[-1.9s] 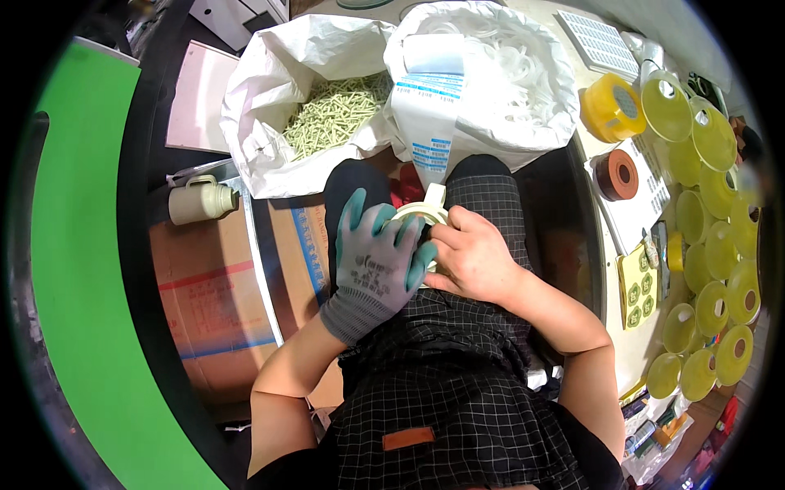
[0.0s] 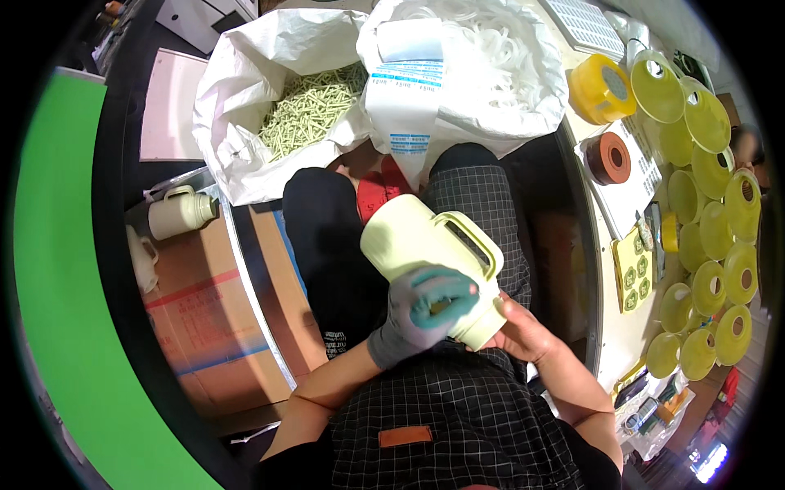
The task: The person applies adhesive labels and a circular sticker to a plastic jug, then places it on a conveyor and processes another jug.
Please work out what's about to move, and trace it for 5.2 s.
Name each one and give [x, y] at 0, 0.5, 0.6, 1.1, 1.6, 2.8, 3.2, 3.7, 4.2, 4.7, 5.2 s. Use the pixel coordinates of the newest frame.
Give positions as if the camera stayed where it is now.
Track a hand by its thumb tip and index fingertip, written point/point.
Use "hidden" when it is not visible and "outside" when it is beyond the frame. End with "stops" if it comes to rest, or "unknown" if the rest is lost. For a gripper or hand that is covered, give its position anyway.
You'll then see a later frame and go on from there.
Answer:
pale green plastic jug: [432, 263] [422, 269] [420, 269] [448, 256] [412, 246] [416, 227] [416, 227] [416, 227] [410, 255] stops
small tape-wrapped blade: [645, 234] [645, 234] [645, 234] [645, 234] [645, 234] hidden hidden [538, 223] [458, 255] [458, 253] [465, 241]
left hand: [457, 292]/[458, 279] [346, 249]/[344, 244] [345, 252]/[342, 249] [360, 282]/[363, 256] [430, 294]/[427, 262] [581, 232]/[597, 205] [588, 240]/[603, 215] [491, 307]/[500, 284] [414, 297]/[405, 273] [419, 296]/[416, 270] [396, 266]/[390, 235]
right hand: [500, 296]/[473, 283] [457, 348]/[485, 268] [455, 348]/[483, 270] [527, 296]/[538, 188] [547, 189]/[554, 177] [628, 155]/[630, 150] [656, 161]/[657, 151] [504, 233]/[498, 205] [448, 269]/[434, 244] [449, 264]/[435, 243] [465, 254]/[465, 229]

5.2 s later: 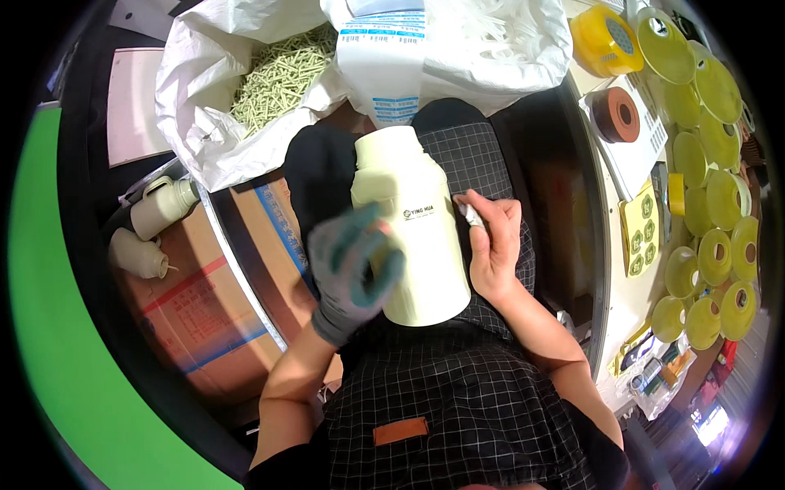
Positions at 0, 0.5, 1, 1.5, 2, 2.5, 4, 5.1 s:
pale green plastic jug: [410, 227] [399, 227] [440, 196] [440, 196] [440, 196] [411, 215] [429, 200] [717, 146]
round green flower sticker: hidden hidden [625, 256] [602, 243] [554, 219] [429, 215] [395, 184] hidden
small tape-wrapped blade: [470, 214] [535, 252] [645, 241] [649, 258] [611, 222] [458, 185] hidden hidden
left hand: [392, 243]/[382, 211] [360, 144]/[361, 124] [624, 240]/[630, 221] [607, 242]/[628, 213] [512, 313]/[528, 290] [412, 279]/[413, 251] [401, 262]/[380, 234] [482, 279]/[489, 262]
right hand: [468, 223]/[467, 195] [528, 247]/[524, 224] [642, 235]/[644, 242] [632, 249]/[643, 255] [575, 215]/[593, 214] [433, 191]/[466, 179] [449, 273]/[448, 236] [704, 153]/[703, 159]

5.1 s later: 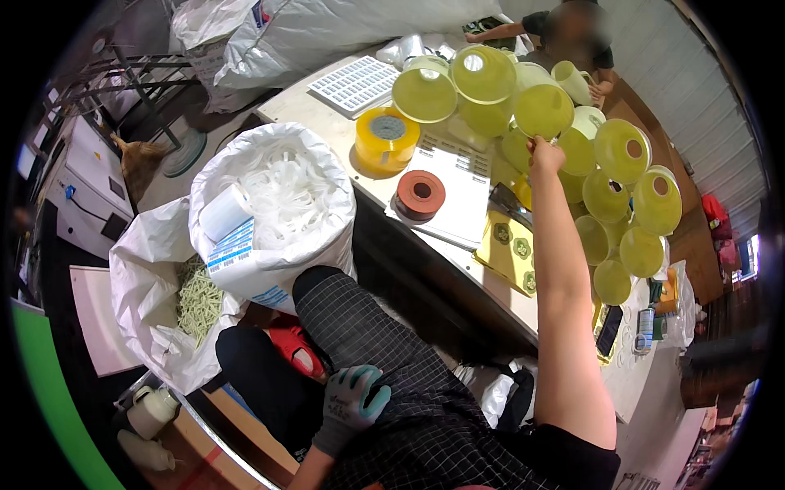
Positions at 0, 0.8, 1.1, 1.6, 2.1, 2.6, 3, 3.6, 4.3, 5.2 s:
pale green plastic jug: [153, 410] [153, 410] [162, 386] [183, 384] [230, 377] [288, 378] [279, 380] [282, 374] [225, 395] [306, 379]
left hand: [385, 390]/[380, 376] [193, 397]/[178, 400] [174, 376]/[164, 377] [180, 374]/[169, 374] [242, 428]/[221, 407] [280, 389]/[268, 363] [311, 388]/[269, 380] [308, 392]/[288, 381] [259, 403]/[209, 411] [360, 402]/[305, 378]
right hand: [533, 131]/[538, 136] [377, 313]/[355, 294] [357, 345]/[344, 323] [326, 351]/[311, 333] [245, 403]/[234, 363] [303, 401]/[277, 348] [292, 403]/[267, 358] [291, 390]/[273, 354] [252, 402]/[218, 366] [298, 184]/[289, 180]

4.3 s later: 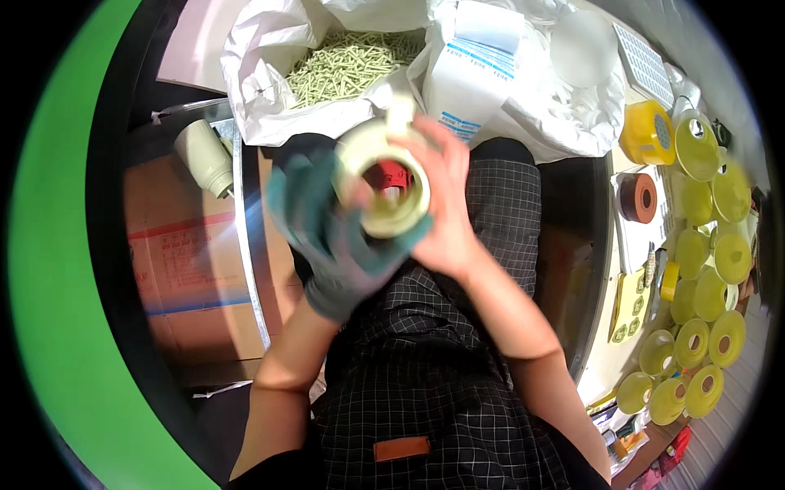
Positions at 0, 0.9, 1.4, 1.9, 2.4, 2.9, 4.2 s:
pale green plastic jug: [385, 181] [498, 248] [492, 252] [472, 243] [446, 216] [437, 210] [447, 233]
translucent white plastic ring: hidden hidden hidden [557, 94] [442, 216] hidden hidden
left hand: [403, 221]/[345, 183] [487, 305]/[495, 246] [480, 290]/[485, 233] [463, 274]/[451, 205] [442, 238]/[443, 202] [443, 257]/[442, 211] [452, 212]/[460, 168]
right hand: [375, 209]/[391, 140] [578, 81]/[572, 71] [559, 48]/[560, 44] [565, 85]/[564, 88] [450, 260]/[468, 227] [423, 264]/[433, 239] [445, 286]/[458, 255]

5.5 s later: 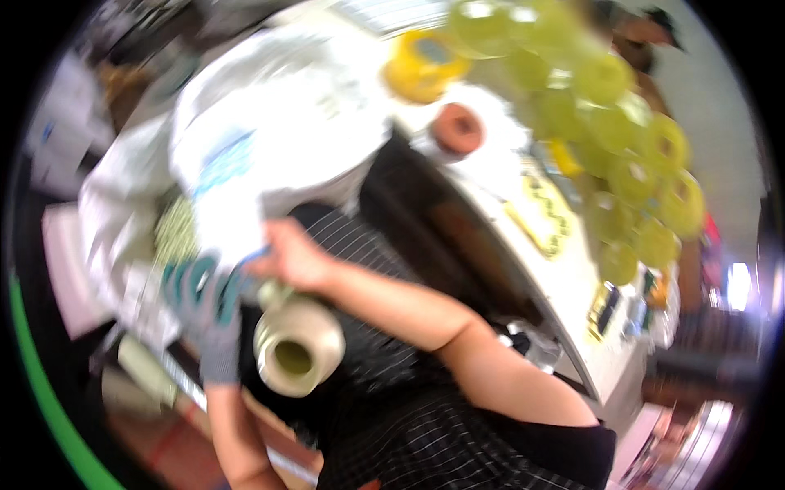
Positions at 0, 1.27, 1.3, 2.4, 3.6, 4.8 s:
pale green plastic jug: [298, 344] [310, 343] [309, 345] [321, 348] [305, 317] [305, 317]
pale green plastic jug: [481, 27] [481, 27] [481, 27] [481, 27] [507, 59] [527, 60]
left hand: [233, 280]/[222, 273] [244, 380]/[236, 369] [242, 381]/[235, 370] [312, 345]/[282, 316] [495, 234]/[494, 189] [502, 235]/[500, 193]
right hand: [250, 270]/[236, 247] [388, 385]/[358, 317] [387, 385]/[356, 319] [328, 281]/[318, 241] [525, 75]/[528, 72] [510, 94]/[507, 83]

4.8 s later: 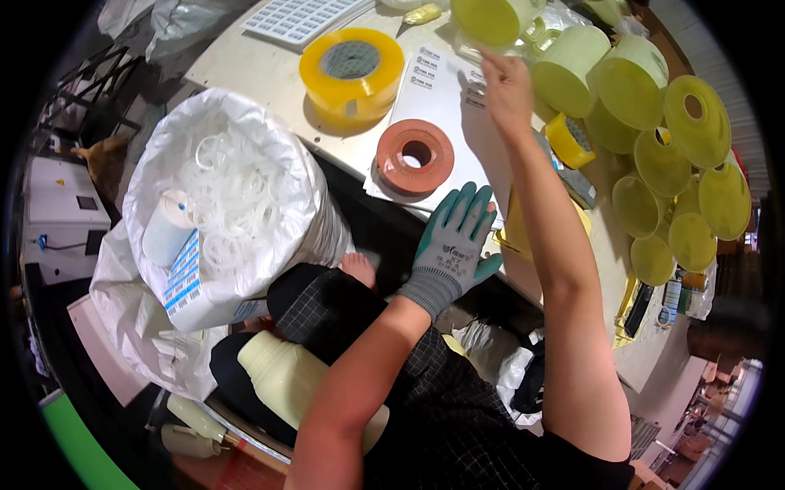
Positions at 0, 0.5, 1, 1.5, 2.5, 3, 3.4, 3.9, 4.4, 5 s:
pale green plastic jug: [294, 382] [294, 382] [300, 404] [308, 396] [310, 395] [295, 417] [316, 402] [299, 396] stops
clear logo label: hidden hidden [299, 402] [299, 400] [295, 403] [280, 416] hidden hidden hidden hidden
round green flower sticker: hidden hidden hidden hidden hidden hidden [532, 203] [532, 203] [544, 197] [430, 311]
small tape-wrapped blade: hidden hidden [318, 405] [306, 413] [309, 411] [307, 412] [355, 423] [552, 235] [512, 266] [435, 320]
left hand: [497, 253]/[489, 201] [469, 364]/[467, 349] [339, 426]/[309, 427] [346, 418]/[316, 423] [346, 422]/[315, 412] [293, 433]/[262, 433] [238, 380]/[238, 360] [497, 297]/[515, 263] [505, 265]/[521, 234] [489, 426]/[491, 408]
right hand: [479, 68]/[472, 54] [382, 257]/[350, 241] [333, 390]/[301, 400] [343, 383]/[303, 395] [330, 390]/[298, 399] [330, 395]/[308, 383] [343, 425]/[329, 407] [542, 230]/[542, 217] [554, 214]/[548, 197] [456, 287]/[435, 254]

